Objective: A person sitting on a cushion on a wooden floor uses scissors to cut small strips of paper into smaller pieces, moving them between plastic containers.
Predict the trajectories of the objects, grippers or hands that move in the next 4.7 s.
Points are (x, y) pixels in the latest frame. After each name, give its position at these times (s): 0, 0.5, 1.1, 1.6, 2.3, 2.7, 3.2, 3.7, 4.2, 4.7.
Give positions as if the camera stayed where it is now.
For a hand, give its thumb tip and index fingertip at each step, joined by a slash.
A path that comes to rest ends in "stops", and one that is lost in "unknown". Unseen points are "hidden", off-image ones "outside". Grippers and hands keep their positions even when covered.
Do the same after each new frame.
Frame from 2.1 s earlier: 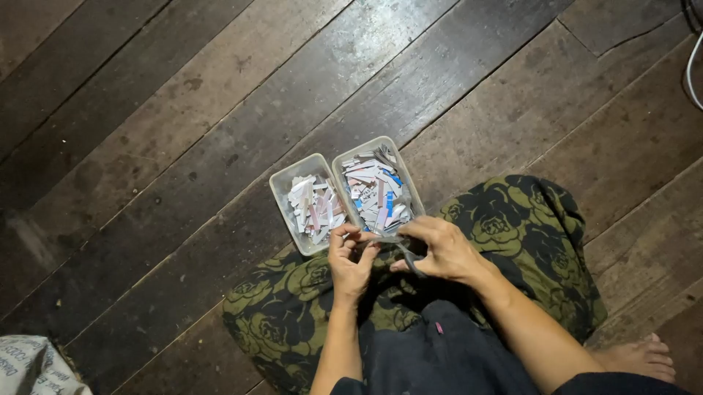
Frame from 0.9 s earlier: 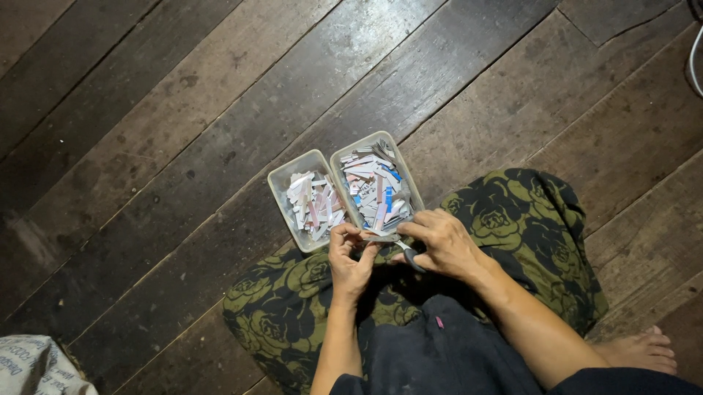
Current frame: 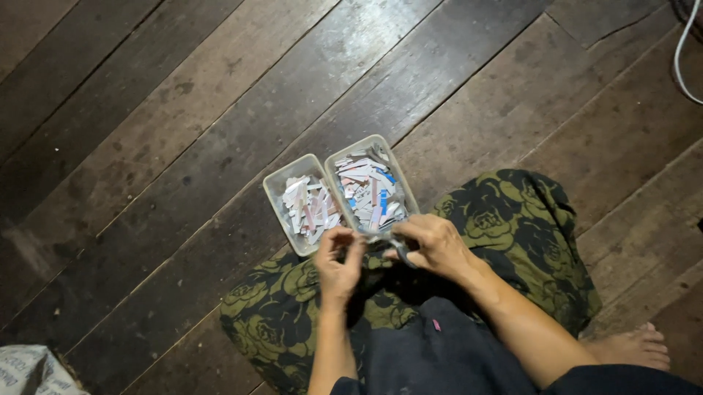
grey-handled scissors: (393, 242) (409, 217) (401, 211) (403, 210) (404, 214) (399, 219) (395, 225) (394, 240) stops
small pale paper strip: hidden hidden hidden hidden (328, 156) (375, 229) (367, 231) (377, 232) stops
left hand: (366, 235)/(353, 230) (370, 199)/(371, 188) (368, 205)/(371, 191) (358, 197)/(369, 195) (328, 170)/(327, 144) (377, 234)/(374, 223) (365, 233)/(366, 230) (376, 236)/(373, 230) (382, 238)/(379, 233) (380, 238)/(378, 235)
right hand: (387, 252)/(391, 233) (395, 230)/(407, 207) (398, 234)/(405, 207) (396, 237)/(405, 207) (397, 236)/(403, 207) (395, 238)/(400, 210) (389, 247)/(395, 218) (388, 253)/(392, 227) (387, 256)/(390, 227) (386, 258)/(393, 233)

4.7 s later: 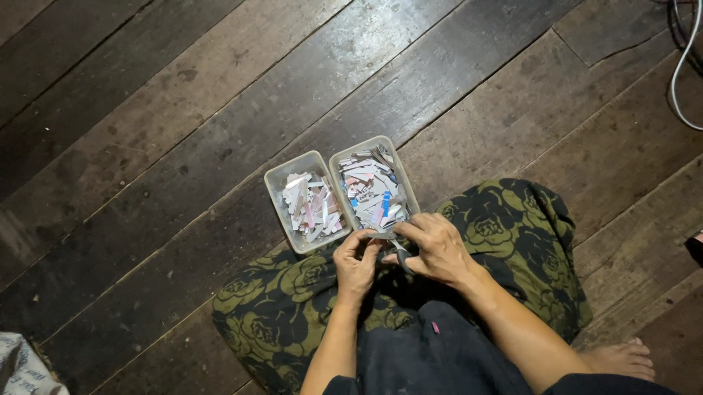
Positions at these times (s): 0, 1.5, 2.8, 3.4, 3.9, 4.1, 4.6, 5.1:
small pale paper strip: (379, 236) (370, 239) (360, 230) (367, 231) (371, 238) stops
left hand: (381, 238)/(379, 235) (374, 242)/(360, 226) (361, 230)/(350, 223) (367, 234)/(347, 213) (373, 243)/(351, 226) stops

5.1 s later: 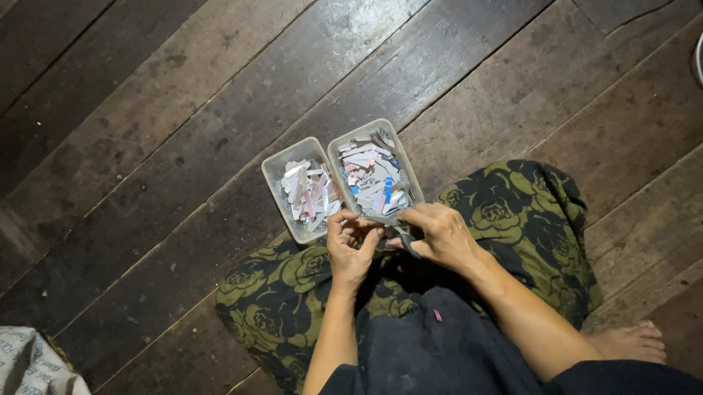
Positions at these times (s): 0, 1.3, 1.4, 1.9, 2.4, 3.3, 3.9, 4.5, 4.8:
grey-handled scissors: (400, 232) (401, 235) (401, 235) (401, 235) (400, 236) (412, 204) (413, 203) (403, 222) (400, 232)
left hand: (379, 229)/(355, 216) (377, 232)/(357, 214) (377, 232)/(356, 214) (377, 234)/(357, 216) (376, 235)/(356, 218) (348, 194)/(353, 192) (372, 196)/(369, 193) (373, 218)/(369, 210) (377, 224)/(374, 216)
right hand: (390, 242)/(397, 219) (389, 251)/(396, 220) (390, 251)/(396, 221) (390, 250)/(395, 221) (391, 247)/(397, 223) (401, 214)/(410, 195) (399, 217)/(412, 194) (390, 242)/(401, 214) (387, 247)/(397, 217)

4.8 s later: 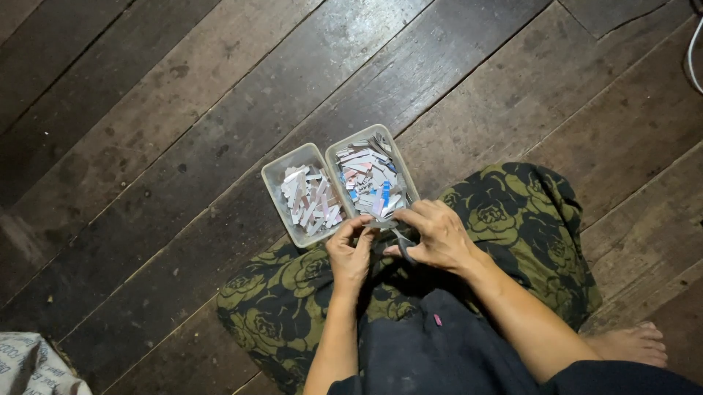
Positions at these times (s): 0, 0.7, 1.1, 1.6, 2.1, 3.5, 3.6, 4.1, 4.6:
grey-handled scissors: (398, 234) (397, 233) (396, 233) (396, 233) (403, 210) (399, 237) stops
left hand: (375, 226)/(372, 219) (379, 226)/(377, 222) (379, 226)/(377, 223) (379, 227)/(377, 222) (378, 225)/(373, 217) (372, 233)/(355, 224) stops
right hand: (384, 249)/(394, 219) (385, 249)/(392, 219) (385, 249)/(392, 219) (386, 248)/(394, 222) (395, 231)/(400, 206) (388, 256)/(394, 225) stops

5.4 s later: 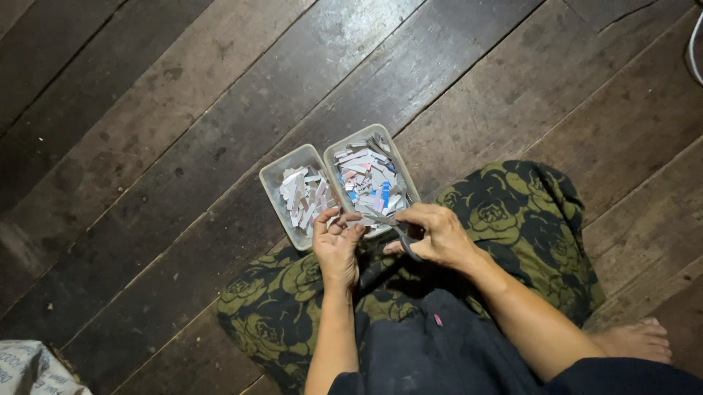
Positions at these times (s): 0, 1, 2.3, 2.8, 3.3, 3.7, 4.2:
left hand: (360, 221)/(337, 211) (364, 222)/(348, 214) (377, 232)/(356, 227) (377, 231)/(354, 228) (375, 227)/(352, 225) (371, 230)/(347, 215) (373, 235)/(352, 217)

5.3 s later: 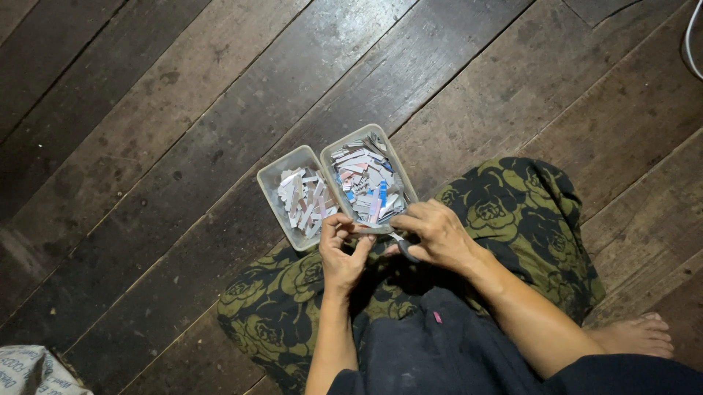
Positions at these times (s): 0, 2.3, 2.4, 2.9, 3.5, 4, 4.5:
grey-handled scissors: (395, 236) (408, 203) (407, 203) (422, 189) (417, 195) (411, 200) (401, 215)
right hand: (390, 249)/(393, 225) (393, 223)/(400, 199) (393, 221)/(402, 198) (402, 206)/(416, 182) (400, 208)/(415, 185) (397, 217)/(408, 191) (390, 240)/(396, 208)

